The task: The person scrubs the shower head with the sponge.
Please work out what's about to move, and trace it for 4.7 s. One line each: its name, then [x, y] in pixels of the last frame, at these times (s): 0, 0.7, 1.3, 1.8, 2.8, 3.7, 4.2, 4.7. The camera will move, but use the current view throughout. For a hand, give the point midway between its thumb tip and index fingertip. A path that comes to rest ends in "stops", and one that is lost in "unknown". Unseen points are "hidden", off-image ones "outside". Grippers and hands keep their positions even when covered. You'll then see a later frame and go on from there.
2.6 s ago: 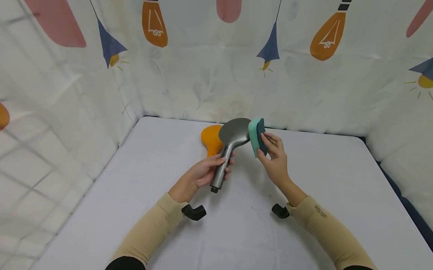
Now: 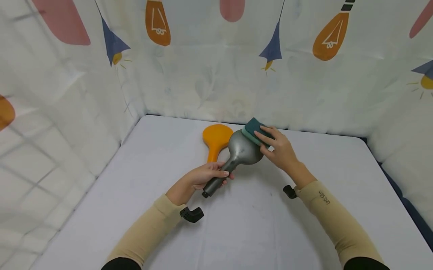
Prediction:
gray metallic shower head: [237, 157] [240, 159] [238, 160] [236, 160] [231, 151] [231, 149] [231, 154] [232, 155]
green two-layer sponge: [256, 133] [249, 129] [251, 130] [235, 148] [253, 146] [267, 144] [263, 154] [264, 154]
left hand: [225, 172] [228, 173] [225, 175] [225, 172] [223, 166] [223, 164] [222, 168] [222, 169]
right hand: [250, 141] [241, 138] [244, 137] [233, 155] [249, 158] [263, 159] [259, 167] [263, 166]

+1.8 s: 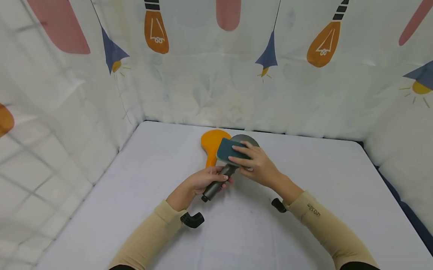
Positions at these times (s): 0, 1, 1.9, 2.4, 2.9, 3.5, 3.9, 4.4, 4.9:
gray metallic shower head: [233, 164] [229, 156] [229, 154] [229, 159] [230, 159] [231, 162] [232, 163] [239, 165] [239, 163]
green two-layer sponge: [233, 152] [250, 150] [264, 149] [260, 158] [261, 158] [259, 160] [250, 158] [239, 163] [261, 140]
left hand: [223, 176] [221, 170] [221, 168] [220, 173] [219, 174] [220, 177] [225, 176] [233, 177] [229, 177]
right hand: [231, 159] [246, 162] [260, 163] [257, 172] [260, 171] [258, 174] [248, 171] [237, 173] [255, 147]

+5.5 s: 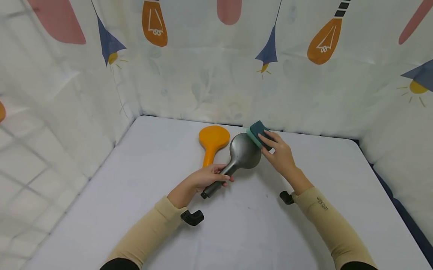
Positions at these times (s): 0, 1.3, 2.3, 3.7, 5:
gray metallic shower head: [237, 161] [234, 155] [231, 155] [237, 154] [237, 151]
green two-layer sponge: [260, 136] [254, 125] [235, 151] [263, 129] [261, 125]
left hand: [225, 175] [222, 170] [222, 167] [223, 172] [221, 165]
right hand: [254, 143] [245, 131] [232, 162] [261, 130] [255, 133]

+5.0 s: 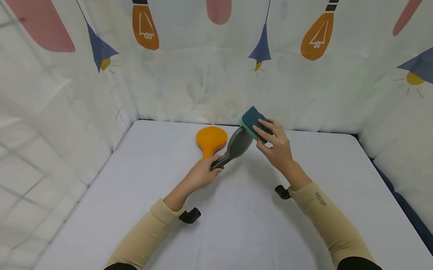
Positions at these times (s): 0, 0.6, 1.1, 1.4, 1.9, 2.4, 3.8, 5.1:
gray metallic shower head: [233, 151] [233, 149] [228, 144] [226, 140] [223, 139] [223, 142] [224, 148] [223, 152]
green two-layer sponge: [256, 124] [266, 127] [266, 128] [263, 134] [253, 136] [252, 134] [248, 130] [241, 133]
left hand: [218, 166] [217, 167] [217, 162] [219, 159] [220, 155] [218, 154] [219, 163] [215, 162]
right hand: [250, 133] [262, 131] [264, 132] [261, 136] [252, 136] [250, 135] [242, 139] [236, 145]

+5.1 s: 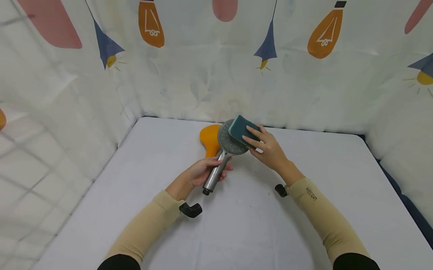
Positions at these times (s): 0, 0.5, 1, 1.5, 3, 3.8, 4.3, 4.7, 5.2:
gray metallic shower head: [227, 151] [225, 153] [223, 154] [225, 155] [226, 156] [229, 154] [228, 154] [224, 150] [217, 140]
green two-layer sponge: [245, 131] [236, 139] [229, 140] [243, 128] [235, 125] [243, 121] [220, 139] [252, 124] [242, 140]
left hand: [219, 161] [216, 164] [215, 164] [215, 166] [218, 165] [220, 165] [220, 166] [216, 162] [213, 152]
right hand: [240, 143] [231, 152] [226, 151] [234, 140] [228, 133] [236, 127] [216, 152] [249, 127] [239, 141]

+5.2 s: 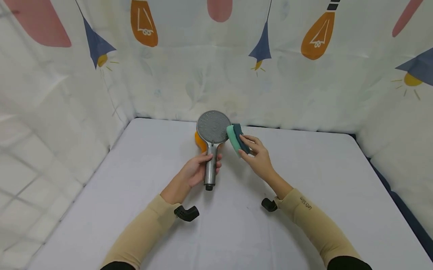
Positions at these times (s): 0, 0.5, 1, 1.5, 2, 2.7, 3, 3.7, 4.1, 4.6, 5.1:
gray metallic shower head: [212, 141] [218, 143] [218, 143] [222, 148] [221, 151] [220, 149] [221, 149] [223, 151] [222, 151] [233, 162] [233, 162]
green two-layer sponge: [238, 140] [242, 134] [234, 142] [230, 145] [233, 150] [252, 144] [248, 148] [256, 134] [257, 132] [252, 129] [236, 139]
left hand: [209, 153] [212, 153] [212, 153] [215, 158] [214, 162] [213, 160] [215, 160] [218, 165] [217, 165] [225, 174] [226, 174]
right hand: [235, 142] [236, 136] [229, 155] [227, 159] [232, 162] [248, 155] [247, 158] [253, 142] [253, 132] [250, 132] [230, 148]

